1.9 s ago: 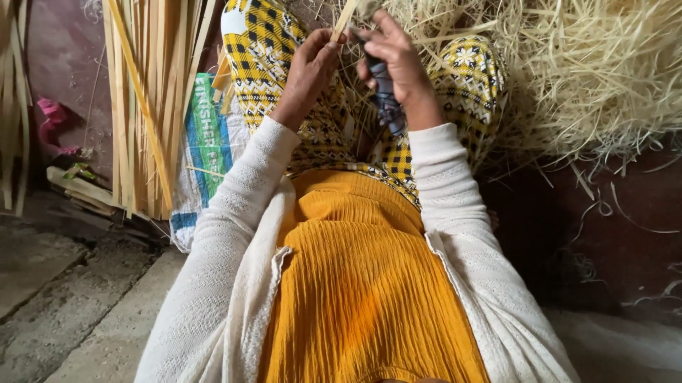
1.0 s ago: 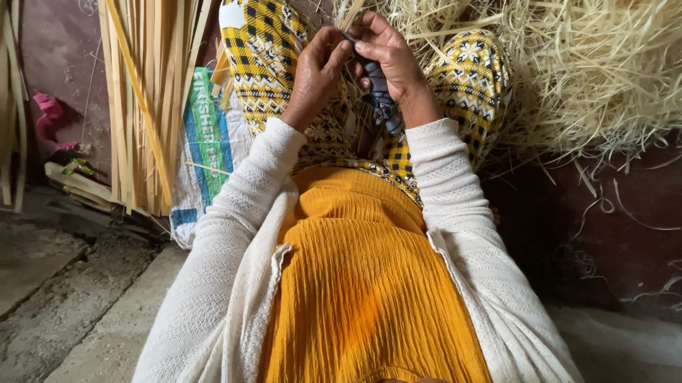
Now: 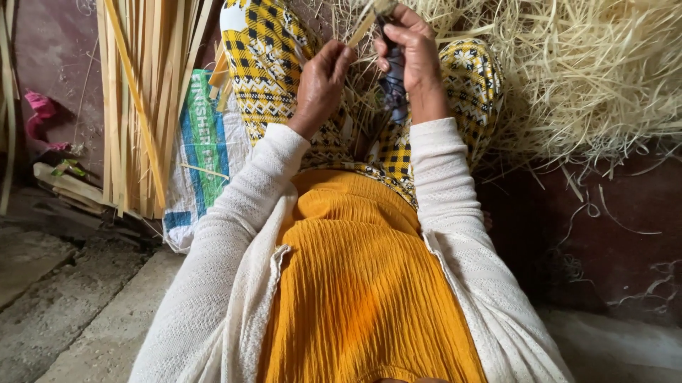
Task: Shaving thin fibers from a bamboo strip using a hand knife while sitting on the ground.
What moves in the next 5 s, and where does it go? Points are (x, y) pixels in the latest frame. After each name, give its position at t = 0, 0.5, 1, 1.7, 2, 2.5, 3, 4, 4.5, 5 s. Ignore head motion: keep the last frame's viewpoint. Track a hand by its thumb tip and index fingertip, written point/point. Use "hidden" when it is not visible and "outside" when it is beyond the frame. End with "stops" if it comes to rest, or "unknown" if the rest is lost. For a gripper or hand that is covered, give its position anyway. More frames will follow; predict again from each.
knife with cloth-wrapped handle: (393, 70) (418, 53) (441, 43) (387, 75) (381, 80) (398, 64) (433, 46) (430, 70) (441, 56) (428, 57)
thin bamboo strip: (355, 38) (362, 51) (360, 65) (336, 50) (337, 56) (331, 69) (323, 83) (337, 87) (259, 70) (175, 53)
left hand: (350, 53)/(351, 64) (353, 67)/(352, 77) (348, 80)/(348, 84) (336, 47)/(332, 60) (341, 46)/(331, 65) (343, 54)/(335, 67) (345, 57)/(338, 70) (326, 94)/(327, 101) (156, 85)/(125, 84) outside
right hand: (382, 34)/(380, 21) (416, 16)/(417, 3) (448, 4)/outside (369, 36)/(364, 22) (356, 44)/(354, 37) (381, 23)/(377, 15) outside (424, 25)/(418, 17) (442, 15)/(444, 1) (426, 12)/(435, 13)

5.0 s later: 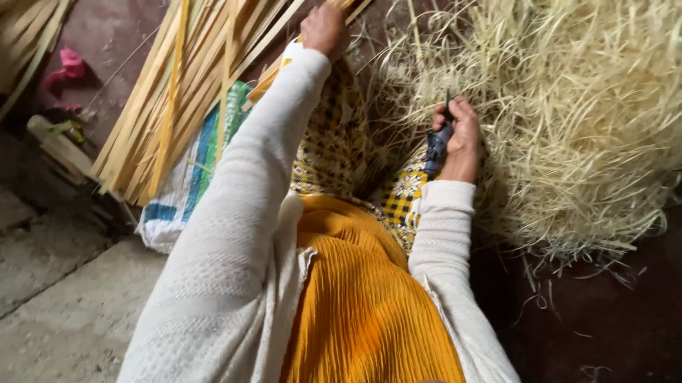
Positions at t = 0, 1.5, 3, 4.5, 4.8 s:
knife with cloth-wrapped handle: (440, 135) (442, 122) (440, 126) (405, 139) (415, 136)
thin bamboo strip: hidden hidden (347, 46) (388, 90) (378, 92)
left hand: (341, 25)/(342, 19) (334, 15)/outside (367, 46)/(363, 46) (386, 96)/(393, 83) (385, 97)/(392, 104)
right hand: (447, 101)/(454, 104) (450, 92)/(451, 88) (447, 95)/(443, 86) (404, 106)/(401, 80) (418, 100)/(418, 76)

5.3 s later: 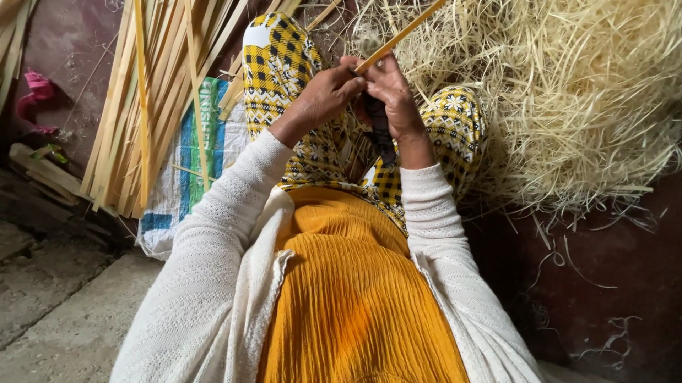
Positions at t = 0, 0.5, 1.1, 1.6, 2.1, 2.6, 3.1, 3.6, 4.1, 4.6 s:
knife with cloth-wrapped handle: (377, 117) (377, 116) (392, 102) (420, 92) (413, 103) (374, 115) (375, 115) (380, 115) (462, 96) (385, 119)
thin bamboo strip: (352, 74) (345, 75) (346, 77) (343, 96) (336, 80) (349, 69) (344, 76) (341, 77) (318, 98) (346, 82)
left hand: (363, 79)/(366, 84) (363, 80)/(353, 87) (366, 81)/(352, 91) (350, 96)/(335, 121) (342, 80)/(338, 96) (356, 75)/(359, 83) (358, 76)/(348, 87) (356, 80)/(344, 91) (317, 106)/(318, 117) (353, 79)/(356, 85)
right hand: (366, 82)/(372, 40) (364, 79)/(369, 60) (382, 70)/(385, 56) (419, 56)/(420, 47) (421, 58)/(425, 33) (363, 81)/(368, 52) (363, 79)/(361, 65) (372, 73)/(368, 62) (479, 55)/(475, 46) (371, 84)/(368, 63)

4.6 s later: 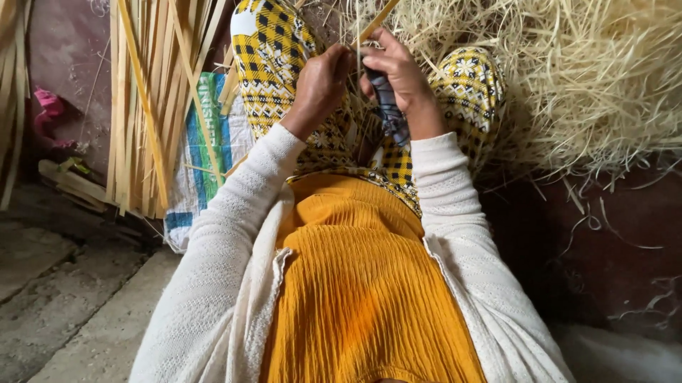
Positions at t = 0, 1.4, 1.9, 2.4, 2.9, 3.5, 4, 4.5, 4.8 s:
knife with cloth-wrapped handle: (385, 98) (407, 81) (440, 66) (393, 90) (389, 92) (408, 79) (430, 71) (414, 80) (378, 92)
thin bamboo strip: (339, 62) (337, 81) (328, 101) (326, 66) (337, 66) (335, 84) (332, 97) (314, 79) (324, 65)
left hand: (347, 56)/(351, 63) (339, 86)/(342, 94) (326, 108)/(327, 115) (330, 68)/(335, 75) (343, 65)/(349, 72) (340, 87)/(346, 95) (333, 105)/(339, 112) (319, 86)/(323, 90) (331, 69)/(332, 71)
right hand: (365, 61)/(360, 37) (391, 44)/(384, 30) (435, 20)/(438, 6) (374, 51)/(366, 24) (367, 58)/(365, 51) (394, 45)/(393, 31) (422, 28)/(422, 17) (402, 35)/(395, 13) (356, 61)/(352, 46)

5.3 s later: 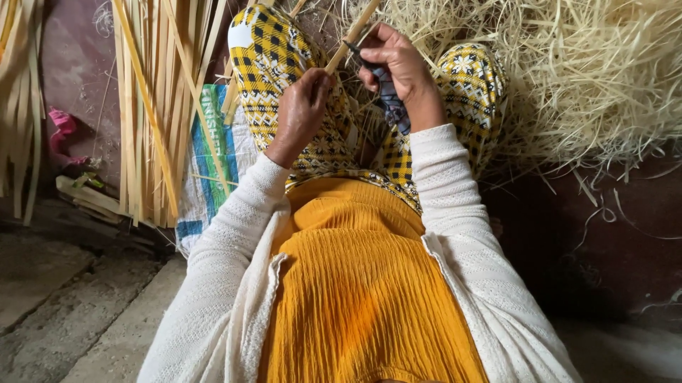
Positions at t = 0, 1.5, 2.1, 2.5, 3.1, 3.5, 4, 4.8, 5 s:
knife with cloth-wrapped handle: (385, 87) (427, 63) (350, 82) (343, 84) (349, 79) (354, 81) (363, 71) (419, 41) (416, 42)
thin bamboo strip: (325, 74) (295, 56) (298, 44) (302, 46) (310, 50) (315, 53) (320, 63) (297, 55) (299, 47)
left hand: (329, 79)/(333, 81) (304, 49)/(304, 50) (309, 55)/(310, 43) (310, 56)/(315, 46) (317, 60)/(324, 56) (318, 60)/(329, 57) (316, 71)/(328, 70) (300, 62)/(302, 55) (302, 57)/(301, 51)
right hand: (362, 58)/(358, 40) (437, 27)/(444, 10) (329, 47)/(321, 19) (320, 49)/(315, 28) (332, 35)/(322, 22) (333, 47)/(326, 23) (351, 35)/(345, 14) outside outside/(420, 1)

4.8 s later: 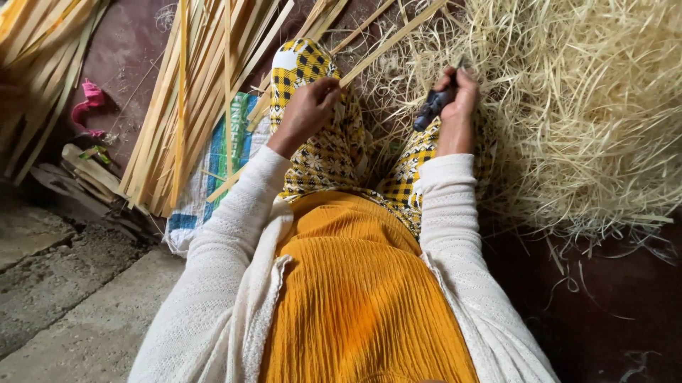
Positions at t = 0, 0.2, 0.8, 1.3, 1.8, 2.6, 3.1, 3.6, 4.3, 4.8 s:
knife with cloth-wrapped handle: (438, 98) (436, 98) (432, 95) (383, 112) (382, 125) (382, 127) (387, 124) (422, 105) (411, 117) (379, 123)
thin bamboo strip: (338, 85) (341, 79) (353, 77) (351, 75) (353, 85) (353, 86) (355, 89) (354, 106) (343, 83) (345, 90)
left hand: (340, 91)/(341, 86) (341, 87)/(341, 82) (354, 86)/(350, 85) (362, 78)/(359, 87) (359, 87)/(363, 97) (364, 89)/(361, 97) (370, 86)/(360, 106) (365, 105)/(352, 127) (351, 82)/(351, 89) (359, 91)/(353, 94)
right hand: (458, 68)/(457, 62) (456, 66)/(446, 67) (442, 56)/(446, 58) (375, 76)/(375, 60) (368, 93)/(374, 61) (371, 93)/(374, 73) (376, 89)/(379, 76) (425, 70)/(427, 52) (408, 73)/(404, 51) (366, 87)/(366, 75)

